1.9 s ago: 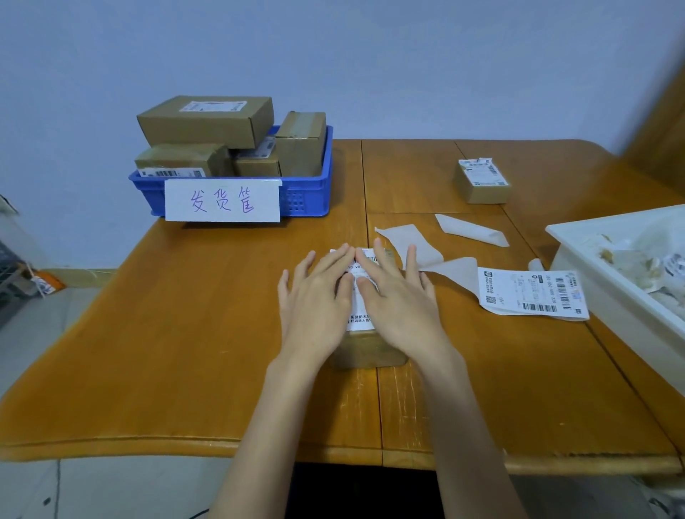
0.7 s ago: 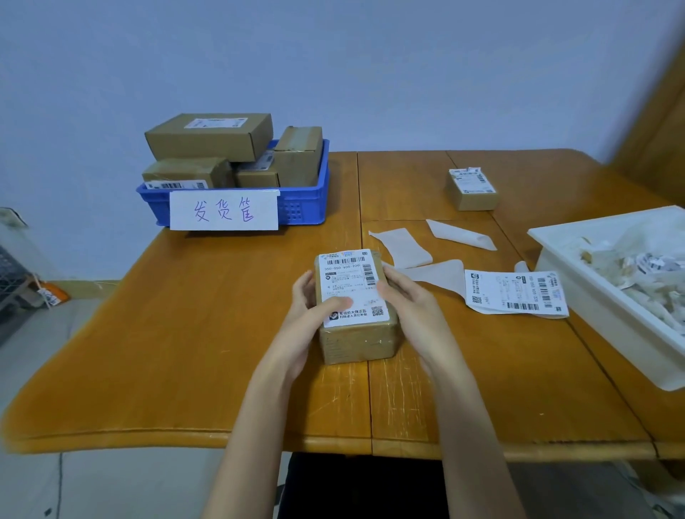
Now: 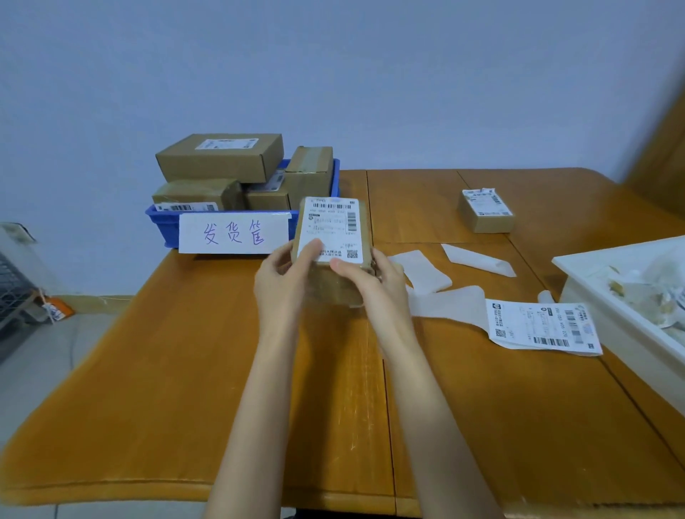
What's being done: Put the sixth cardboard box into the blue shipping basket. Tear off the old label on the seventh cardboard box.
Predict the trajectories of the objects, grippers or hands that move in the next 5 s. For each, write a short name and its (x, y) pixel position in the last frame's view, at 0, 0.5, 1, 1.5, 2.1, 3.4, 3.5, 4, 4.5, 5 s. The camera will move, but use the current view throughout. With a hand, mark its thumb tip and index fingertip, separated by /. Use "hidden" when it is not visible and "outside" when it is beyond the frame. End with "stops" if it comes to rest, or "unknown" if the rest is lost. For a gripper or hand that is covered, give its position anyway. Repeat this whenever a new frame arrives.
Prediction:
taped cardboard box with shipping label: (333, 249) (308, 138) (305, 140) stops
small flat cardboard box: (486, 211) (486, 211) (486, 211) (486, 211) (487, 210) (352, 297) (353, 319) (361, 358) (375, 364) (371, 366)
worn white shipping label: (487, 202) (487, 202) (487, 202) (487, 202) (487, 202) (350, 284) (350, 307) (359, 348) (369, 356) (367, 360)
left hand: (316, 240)/(305, 239) (297, 130)/(297, 142) (295, 124)/(290, 141) (315, 87)/(300, 82) (487, 204)/(468, 218) (345, 300)/(322, 300) (346, 328)/(324, 325) (346, 335)/(322, 339) (329, 319)/(353, 320) (333, 317)/(352, 314)
right hand: (333, 258)/(353, 240) (312, 128)/(322, 142) (312, 124)/(322, 138) (374, 101)/(372, 128) (503, 208)/(517, 221) (356, 290)/(369, 290) (355, 316)/(373, 306) (365, 357)/(389, 349) (355, 314)/(343, 306) (344, 310)/(340, 313)

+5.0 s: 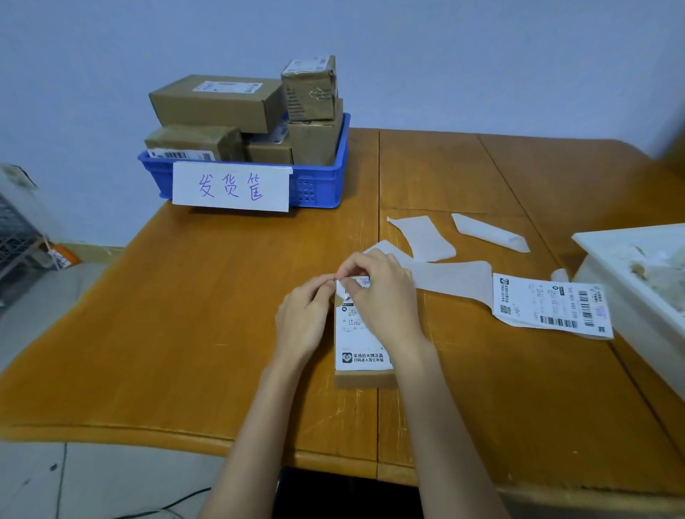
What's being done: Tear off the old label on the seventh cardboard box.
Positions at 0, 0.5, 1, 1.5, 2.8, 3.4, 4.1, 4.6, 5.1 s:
left hand: (328, 280)/(349, 279) (330, 280)/(349, 275) (330, 280)/(351, 278) (336, 272)/(350, 289) (337, 273)/(350, 290) (335, 273)/(348, 290) (342, 283)/(348, 287) stops
right hand: (341, 273)/(336, 276) (358, 277)/(352, 276) (358, 289)/(361, 291) (365, 276)/(363, 277) (354, 293)/(350, 296) (390, 287)/(389, 258) (374, 282)/(368, 283) (389, 284)/(392, 287) (382, 276)/(387, 285)

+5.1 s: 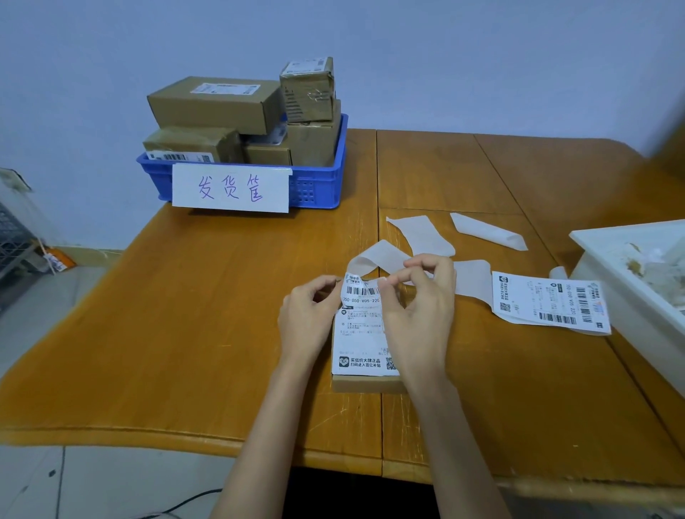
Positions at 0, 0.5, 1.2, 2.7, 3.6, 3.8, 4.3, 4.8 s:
worn white shipping label: (365, 326) (364, 326) (363, 327) (351, 323) (352, 317) stops
left hand: (346, 278)/(352, 286) (346, 279)/(351, 284) (346, 278)/(352, 284) (335, 277)/(347, 290) (334, 280)/(346, 298) (334, 282)/(343, 300) (333, 280)/(345, 295) (337, 275)/(346, 286)
right hand: (383, 275)/(389, 284) (389, 289)/(398, 285) (376, 277)/(381, 279) (334, 299)/(344, 304) stops

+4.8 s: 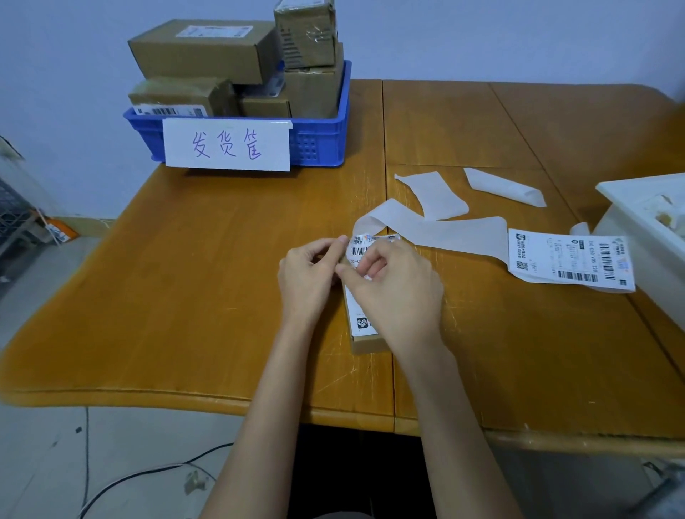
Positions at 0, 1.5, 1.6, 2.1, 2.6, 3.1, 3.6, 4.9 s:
worn white shipping label: (364, 278) (367, 261) (367, 259) (367, 273) (364, 277) (371, 287) (373, 284) (376, 281)
left hand: (344, 234)/(354, 246) (343, 235)/(353, 246) (343, 235)/(353, 244) (342, 235)/(353, 248) (343, 235)/(353, 244) (343, 234)/(352, 260) (343, 234)/(354, 248) (343, 234)/(352, 246)
right hand: (340, 258)/(356, 265) (352, 257)/(358, 258) (353, 256)/(361, 252) (345, 253)/(363, 268) (355, 267)/(367, 248) (342, 296)/(342, 289) (356, 305)/(351, 307) (334, 325)/(356, 298)

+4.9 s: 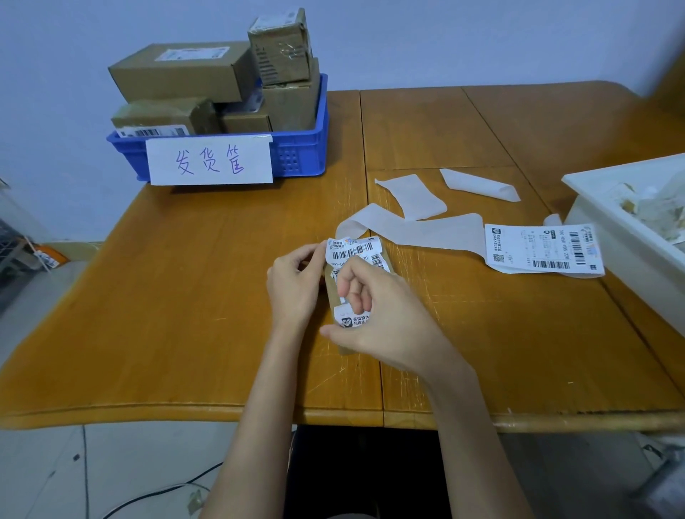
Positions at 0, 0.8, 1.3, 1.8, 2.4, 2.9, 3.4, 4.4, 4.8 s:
worn white shipping label: (356, 281) (355, 275) (352, 273) (353, 272) (353, 263) (341, 256) (350, 267) (359, 259) (356, 261)
right hand: (320, 326)/(339, 299) (341, 292)/(352, 280) (348, 287)/(353, 273) (320, 281)/(346, 276) (348, 267)/(353, 270) (327, 257)/(350, 260) (334, 259)/(340, 266) (352, 257)/(350, 262) (349, 254)/(348, 263)

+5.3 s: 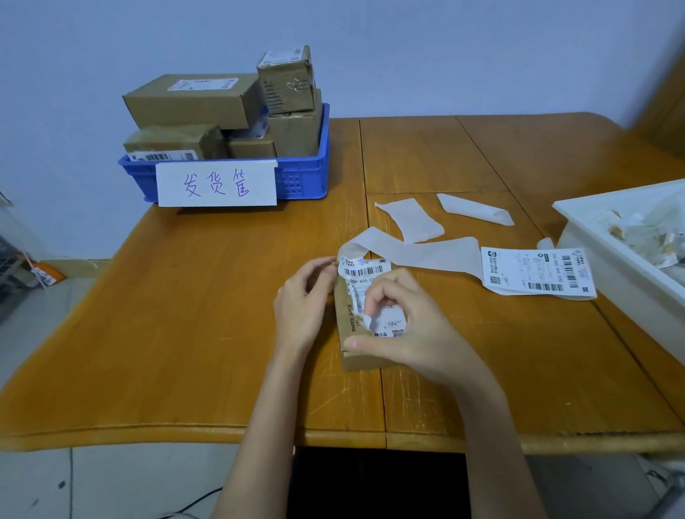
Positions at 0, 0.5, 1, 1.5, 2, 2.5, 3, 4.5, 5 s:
small flat cardboard box: (370, 315) (360, 317) (358, 315) stops
worn white shipping label: (370, 297) (358, 294) (361, 295) (357, 290) (359, 291) (356, 293) (360, 293) (358, 295) (349, 293)
right hand: (344, 341)/(365, 318) (351, 294)/(351, 301) (354, 331)/(367, 328) (349, 296)/(353, 298) (376, 320)/(381, 317) (360, 294)/(361, 292) (385, 334)/(365, 299) (387, 295)/(383, 292) (369, 277)/(369, 277)

